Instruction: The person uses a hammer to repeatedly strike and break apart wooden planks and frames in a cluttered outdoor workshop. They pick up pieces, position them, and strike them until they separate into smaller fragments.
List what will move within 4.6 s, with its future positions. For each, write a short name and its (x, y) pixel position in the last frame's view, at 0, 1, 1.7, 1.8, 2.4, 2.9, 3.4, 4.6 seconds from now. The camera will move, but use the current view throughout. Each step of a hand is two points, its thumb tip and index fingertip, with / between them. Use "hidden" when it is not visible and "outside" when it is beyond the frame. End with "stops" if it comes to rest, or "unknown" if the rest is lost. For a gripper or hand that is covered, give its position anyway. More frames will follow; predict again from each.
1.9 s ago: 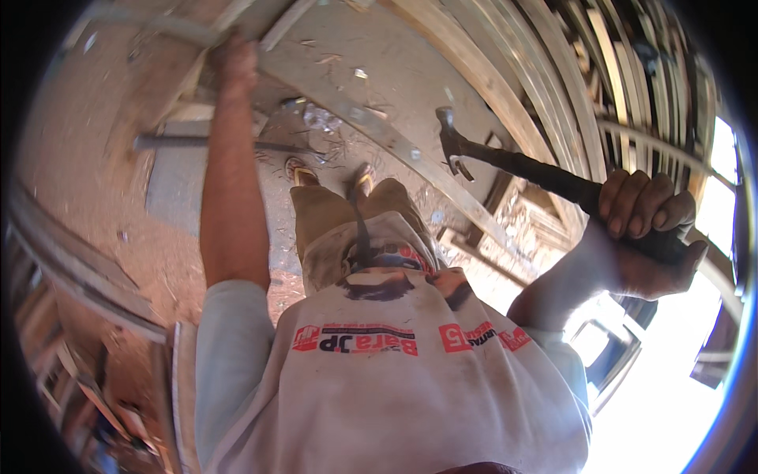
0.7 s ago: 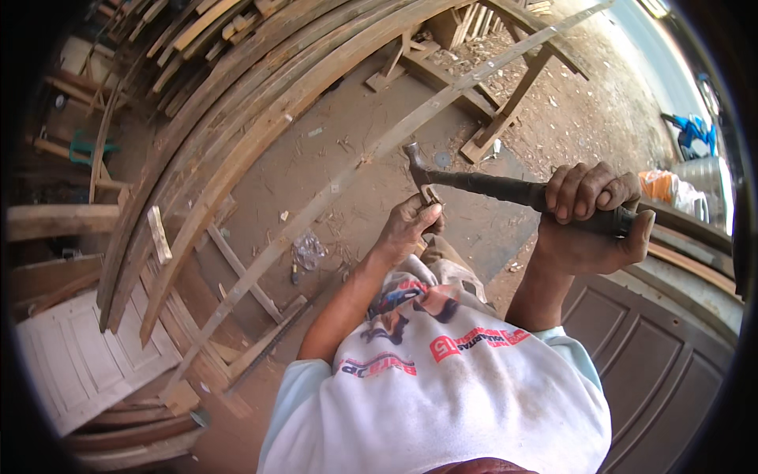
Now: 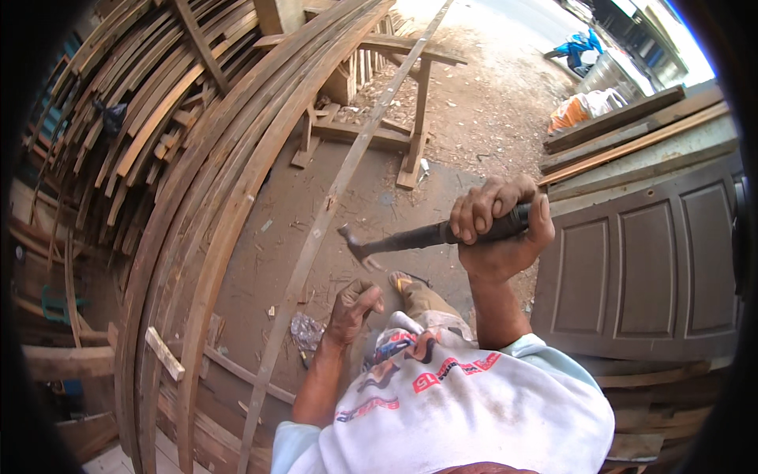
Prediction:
claw hammer with black handle: (420, 237) (438, 273) (310, 255) (296, 247) (275, 239) (250, 216) (237, 232) (214, 331)
long narrow wooden plank: (322, 225) (307, 259) (287, 297) (281, 302) (283, 275) stops
small pale wooden block: (165, 353) (165, 353) (165, 353) (165, 353) (164, 353) (182, 363) (289, 322) (276, 312)
left hand: (370, 292)/(373, 296) (294, 345)/(272, 325) (270, 384)/(252, 375) (268, 378)/(251, 371) (186, 356)/(172, 367) (185, 377)/(190, 373) (342, 322)/(315, 327) (311, 299)/(298, 326)
right hand: (545, 198)/(500, 210) (449, 234)/(445, 249) (387, 196)/(356, 217) (359, 193)/(334, 208) (329, 205)/(308, 198) (282, 158)/(269, 168) (260, 168)/(236, 185) (156, 378)/(171, 367)

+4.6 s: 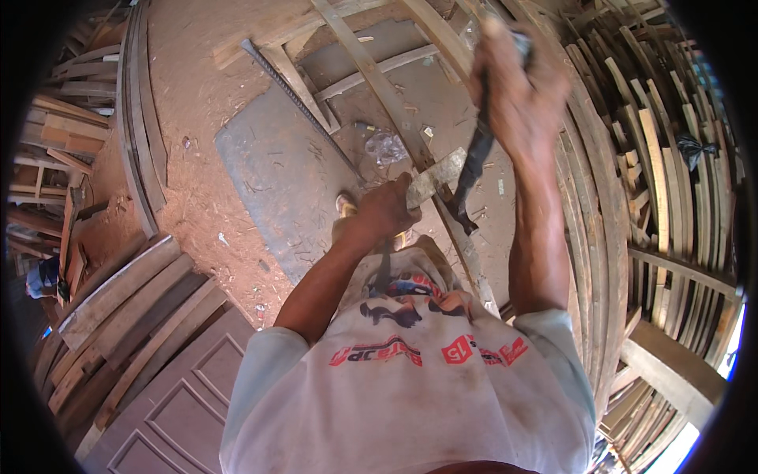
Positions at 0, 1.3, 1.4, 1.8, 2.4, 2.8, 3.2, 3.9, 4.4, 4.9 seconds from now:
claw hammer with black handle: (478, 148) (480, 173) (483, 151) (481, 147) (504, 163) (482, 148) (515, 203) (531, 234) (562, 290) (506, 234)
small pale wooden block: (434, 178) (422, 185) (431, 177) (430, 173) (430, 180) (420, 175) (424, 168) (419, 177) (418, 168) (427, 175)
left hand: (417, 216)/(403, 179) (417, 212)/(395, 181) (422, 206)/(402, 174) (420, 213)/(404, 186) (420, 206)/(403, 178) (416, 201)/(398, 172) (411, 209)/(393, 180) (411, 208)/(395, 178) (402, 206)/(394, 180) (406, 200)/(397, 171)
right hand: (486, 24)/(479, 48) (481, 74)/(470, 74) (483, 70)/(477, 68) (520, 159)/(510, 147) (529, 85)/(526, 117) (501, 45)/(510, 61) (550, 191)/(545, 209) (554, 301)/(554, 288) (547, 291)/(544, 277) (571, 287)/(555, 274)

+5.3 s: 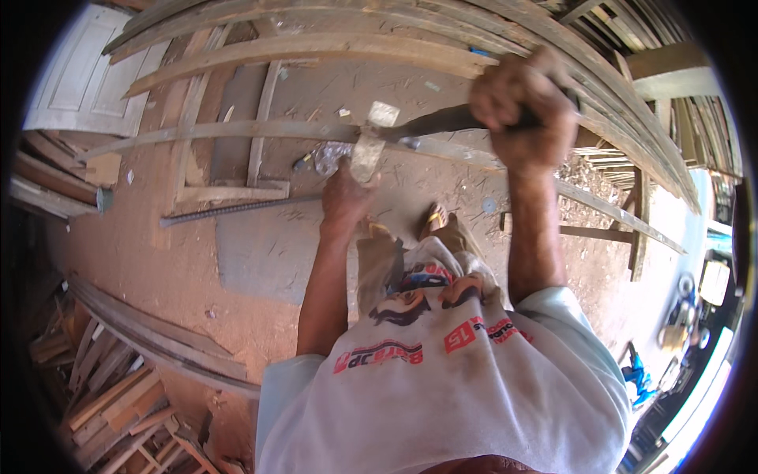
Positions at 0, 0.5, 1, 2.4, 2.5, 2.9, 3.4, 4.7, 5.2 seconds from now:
claw hammer with black handle: (448, 120) (473, 144) (565, 204) (579, 270) (574, 276) (553, 277) (551, 261) (568, 265) (565, 270)
long narrow wooden plank: (438, 148) (438, 148) (438, 148) (438, 148) (438, 148) (438, 148) (561, 196) (463, 166) (483, 162)
small pale wooden block: (372, 140) (358, 145) (407, 186) (544, 104) (548, 82) stops
left hand: (378, 175)/(349, 160) (368, 181)/(344, 164) (414, 224)/(402, 207) (550, 131)/(539, 101) (553, 106)/(543, 80) (569, 127)/(566, 94) (559, 206)/(556, 194) (470, 178)/(472, 151) (498, 172)/(499, 141)
right hand: (532, 71)/(530, 101) (517, 116)/(503, 126) (623, 217)/(601, 215) (571, 260)/(571, 267) (571, 263)/(570, 269) (552, 263)/(547, 274) (551, 245)/(545, 257) (565, 249)/(560, 264) (561, 256)/(558, 269)

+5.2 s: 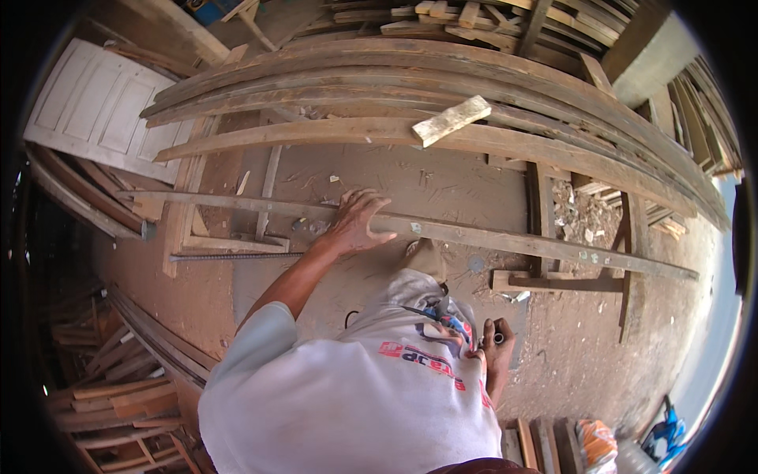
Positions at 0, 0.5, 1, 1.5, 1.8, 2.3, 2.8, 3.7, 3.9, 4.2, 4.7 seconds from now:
claw hammer with black handle: (497, 335) (514, 319) (539, 275) (544, 272) (563, 304) (582, 342) (576, 387) (633, 370) (649, 355) (666, 325) (682, 288)
long narrow wooden plank: (391, 223) (450, 233) (523, 234) (550, 245) (554, 248) (591, 259) (582, 257) (564, 247) (571, 246) (562, 246) (561, 244)
small pale wooden block: (451, 121) (451, 121) (451, 121) (542, 157) (615, 241) (618, 248) (617, 227) (586, 214) (592, 218) (587, 226) (586, 229)
left hand: (389, 232)/(388, 201) (393, 235)/(389, 213) (430, 168)/(423, 135) (551, 175)/(528, 156) (614, 255)/(595, 231) (606, 263)/(612, 232) (609, 243)/(602, 224) (580, 245)/(574, 205) (585, 250)/(578, 210) (581, 257)/(574, 224) (578, 257)/(576, 234)
right hand: (489, 320)/(490, 335) (508, 309)/(522, 297) (530, 261)/(550, 246) (540, 263)/(542, 242) (531, 275)/(530, 260) (581, 336)/(579, 331) (576, 383)/(573, 380) (634, 364)/(628, 365) (649, 345)/(643, 343) (677, 303)/(676, 295) (683, 275)/(684, 261)

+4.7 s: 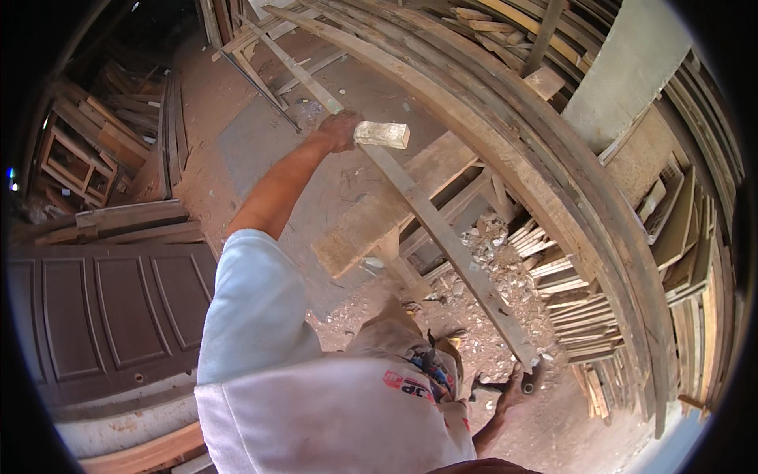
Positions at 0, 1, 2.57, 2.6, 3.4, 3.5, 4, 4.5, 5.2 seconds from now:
claw hammer with black handle: (503, 386) (527, 371) (533, 291) (529, 281) (528, 273) (529, 273) (523, 284) (539, 315) (535, 288)
long narrow wooden plank: (326, 98) (388, 164) (411, 258) (411, 258) (411, 258) (411, 258) (383, 174) (377, 161) (348, 135)
small pale wooden block: (380, 134) (516, 334) (515, 340) (514, 337) (502, 351) stops
left hand: (352, 145)/(359, 122) (504, 357)/(486, 324) (513, 345)/(488, 318) (514, 345)/(490, 316) (507, 311)/(467, 286) (485, 262)/(436, 247) (456, 220)/(412, 214) (459, 225)/(413, 218) (463, 222)/(415, 215)
right hand: (516, 365)/(537, 358) (518, 353)/(531, 342) (471, 133)/(490, 168) (461, 123)/(484, 158) (494, 112)/(502, 144) (492, 120)/(504, 150) (485, 136)/(498, 144) (533, 211)/(536, 218) (519, 157)/(518, 164)

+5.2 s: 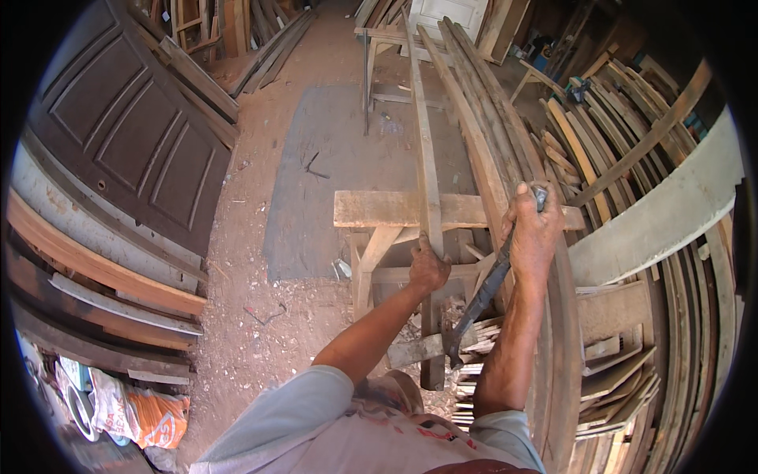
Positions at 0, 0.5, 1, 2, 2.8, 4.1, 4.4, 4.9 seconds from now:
claw hammer with black handle: (489, 284) (492, 276) (496, 246) (474, 205) (485, 203) (481, 169) (479, 191) (505, 216)
long narrow wooden plank: (424, 136) (426, 145) (432, 140) (432, 151) stops
small pale wooden block: (426, 347) (426, 347) (426, 347) (445, 267) (448, 274) (446, 243) (440, 250) (445, 260)
left hand: (447, 258)/(417, 232) (437, 253)/(409, 225) (448, 240)/(420, 209) (419, 298)/(415, 265) (421, 291)/(419, 264) (429, 277)/(428, 247) (420, 291)/(420, 268) (420, 288)/(419, 260)
right hand: (520, 184)/(518, 191) (529, 182)/(520, 192) (525, 157)/(519, 171) (492, 112)/(495, 124) (490, 119)/(494, 130) (500, 105)/(502, 118) (504, 112)/(502, 127) (547, 148)/(547, 160)

